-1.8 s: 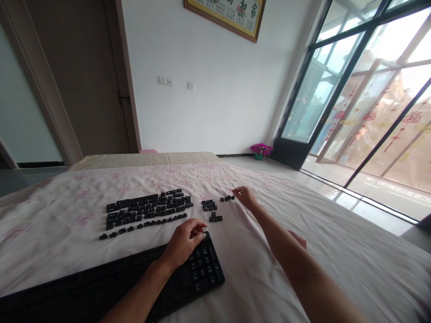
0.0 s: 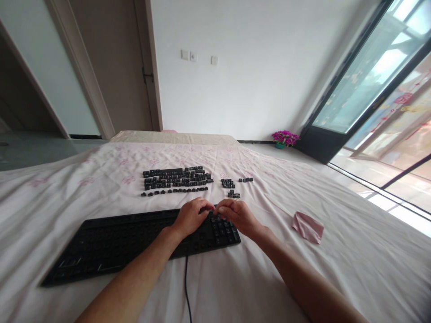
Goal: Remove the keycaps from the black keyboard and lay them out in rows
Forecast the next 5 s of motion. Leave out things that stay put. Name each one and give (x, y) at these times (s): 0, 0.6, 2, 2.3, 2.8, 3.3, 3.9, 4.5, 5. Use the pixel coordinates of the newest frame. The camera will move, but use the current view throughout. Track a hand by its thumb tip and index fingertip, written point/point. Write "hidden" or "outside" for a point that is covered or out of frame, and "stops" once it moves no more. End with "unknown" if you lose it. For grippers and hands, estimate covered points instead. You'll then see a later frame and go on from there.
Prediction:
wire keycap puller: (217, 213) (212, 216) (216, 212) (217, 204) (215, 206) (250, 180) (250, 178) (221, 210) (218, 212)
small black keycap: hidden hidden hidden (213, 207) (214, 208) (244, 183) stops
left hand: (208, 211)/(214, 211) (209, 218)/(214, 220) (215, 217)/(217, 204) (213, 211)/(213, 196) (214, 210)/(213, 192) (211, 210)/(216, 196) (212, 211)/(219, 205) (211, 216)/(218, 212) (217, 221)/(216, 219)
right hand: (218, 208)/(215, 214) (211, 214)/(209, 218) (224, 211)/(215, 213) (222, 202)/(214, 202) (216, 208)/(217, 206) (247, 183)/(245, 182) (249, 174)/(245, 180) (225, 206)/(220, 208) (218, 210)/(216, 214)

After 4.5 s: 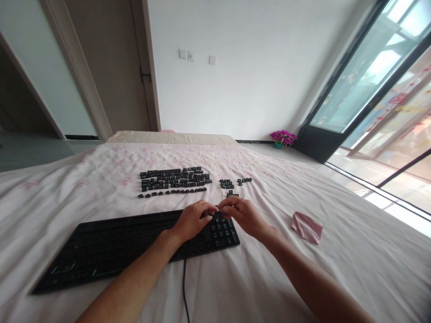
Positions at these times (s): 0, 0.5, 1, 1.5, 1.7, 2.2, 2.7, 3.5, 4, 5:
wire keycap puller: (220, 212) (217, 214) (217, 213) (217, 212) (219, 204) (218, 211) (253, 182) (253, 178) (234, 211) (220, 215)
small black keycap: hidden hidden hidden hidden (214, 209) (216, 213) (247, 184) stops
left hand: (210, 217)/(217, 213) (216, 222)/(214, 220) (221, 216)/(219, 222) (218, 222)/(221, 207) (216, 219)/(218, 202) (215, 216)/(217, 199) (214, 214)/(217, 198) (214, 214)/(219, 202) (216, 219)/(222, 208) (221, 219)/(218, 222)
right hand: (224, 207)/(219, 210) (217, 212)/(215, 216) (221, 218)/(219, 225) (227, 214)/(219, 214) (228, 205)/(219, 204) (219, 215)/(216, 212) (250, 184)/(249, 183) (251, 173)/(245, 179) (234, 203)/(227, 206) (220, 215)/(217, 218)

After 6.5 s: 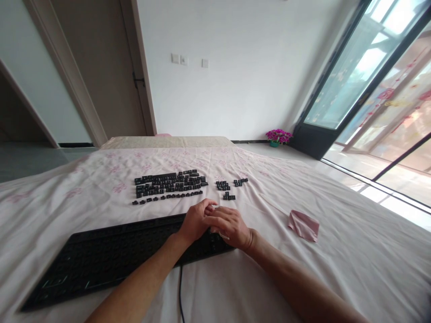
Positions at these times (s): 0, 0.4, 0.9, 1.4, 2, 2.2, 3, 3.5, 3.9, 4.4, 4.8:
wire keycap puller: (212, 217) (213, 208) (248, 183) (252, 181) (248, 188) (241, 207) (220, 220) (221, 220) stops
small black keycap: hidden (213, 210) (242, 188) (245, 183) stops
left hand: (217, 217)/(218, 206) (216, 211)/(209, 196) (213, 213)/(214, 202) (213, 213)/(216, 205) (213, 213)/(217, 209) (214, 217)/(219, 213) (217, 220)/(220, 218) (220, 223)/(221, 223) (220, 225)/(222, 224) (230, 223)/(228, 226) (226, 220)/(224, 221)
right hand: (214, 225)/(205, 221) (217, 208)/(214, 208) (243, 187)/(242, 187) (248, 183)/(246, 182) (247, 177)/(240, 186) (238, 197)/(233, 202) (221, 222)/(221, 224) (222, 221)/(220, 224) (223, 219)/(222, 223) (229, 214)/(228, 226) (227, 211)/(223, 221)

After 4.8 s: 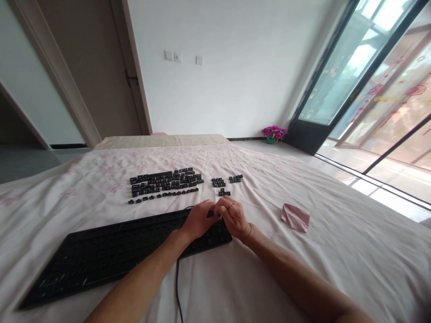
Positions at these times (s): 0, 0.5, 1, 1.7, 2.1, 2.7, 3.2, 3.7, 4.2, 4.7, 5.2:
wire keycap puller: (217, 213) (215, 205) (217, 200) (252, 182) (251, 181) (234, 197) (207, 220) (204, 223) (204, 224) (204, 223) (213, 213)
long black keycap: hidden (212, 208) (216, 204) (247, 181) (245, 181) stops
left hand: (220, 215)/(219, 216) (218, 213)/(219, 201) (214, 203)/(209, 191) (213, 205)/(213, 194) (213, 205)/(214, 197) (203, 213)/(208, 211) (196, 225)/(204, 220) (204, 229)/(204, 228) (207, 226)/(204, 228) (212, 227)/(210, 226) (203, 228)/(207, 224)
right hand: (221, 206)/(218, 216) (220, 206)/(212, 213) (218, 202)/(217, 201) (251, 182)/(251, 183) (248, 182)/(248, 183) (233, 186)/(226, 194) (208, 214)/(206, 220) (204, 222)/(202, 227) (206, 220)/(205, 228) (214, 223)/(208, 229) (216, 208)/(213, 214)

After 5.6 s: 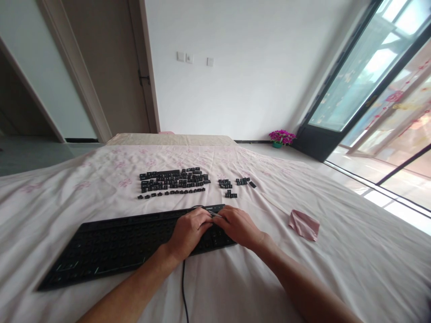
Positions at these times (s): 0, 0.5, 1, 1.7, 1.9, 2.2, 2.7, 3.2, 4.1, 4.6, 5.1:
wire keycap puller: (212, 214) (237, 200) (248, 184) (237, 201) (224, 214) (221, 219) (216, 221) (218, 222) (215, 209) (217, 209) (252, 185)
small black keycap: (211, 220) (228, 203) (241, 188) stops
small black keycap: hidden hidden hidden hidden hidden hidden hidden hidden (211, 214) (215, 214) (248, 187)
left hand: (211, 224)/(214, 224) (211, 221)/(214, 218) (209, 222)/(213, 225) (208, 221)/(214, 222) (208, 222)/(213, 223) (208, 222)/(214, 223) (211, 227)/(215, 223) (221, 223)/(218, 228) (211, 219)/(211, 203) stops
right hand: (215, 217)/(219, 224) (231, 205)/(229, 203) (244, 187)/(242, 186) (235, 188)/(228, 197) (225, 206)/(223, 207) (223, 215)/(220, 218) (216, 220)/(215, 223) (222, 220)/(220, 228) (222, 206)/(218, 211) (218, 215)/(218, 212) (249, 188)/(249, 187)

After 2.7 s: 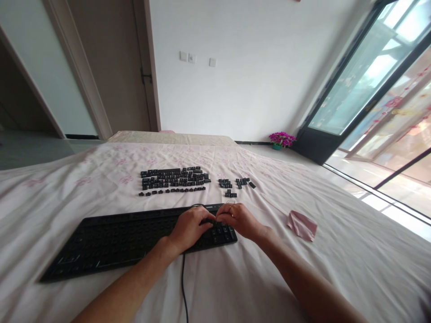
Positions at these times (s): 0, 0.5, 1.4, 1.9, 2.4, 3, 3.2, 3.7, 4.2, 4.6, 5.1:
wire keycap puller: (216, 219) (218, 220) (215, 207) (218, 207) (251, 185) (252, 185) (255, 183) (234, 213) (225, 216) (224, 219) (222, 222)
small black keycap: hidden hidden (212, 212) (215, 212) (247, 187) stops
left hand: (212, 225)/(216, 221) (221, 221)/(218, 226) (211, 217)/(212, 201) (212, 216)/(212, 200) (210, 215)/(213, 203) (211, 215)/(215, 211) (211, 214)/(215, 211) (214, 220)/(220, 216) (220, 226)/(224, 220) (227, 222)/(222, 222) (227, 221)/(222, 222)
right hand: (217, 218)/(215, 221) (222, 218)/(220, 225) (222, 204)/(219, 209) (218, 213)/(218, 211) (249, 188)/(249, 187) (248, 187)/(248, 186) (252, 179)/(248, 185) (233, 204)/(229, 206) (225, 213)/(224, 218) (228, 215)/(225, 223) (226, 222)/(223, 228)

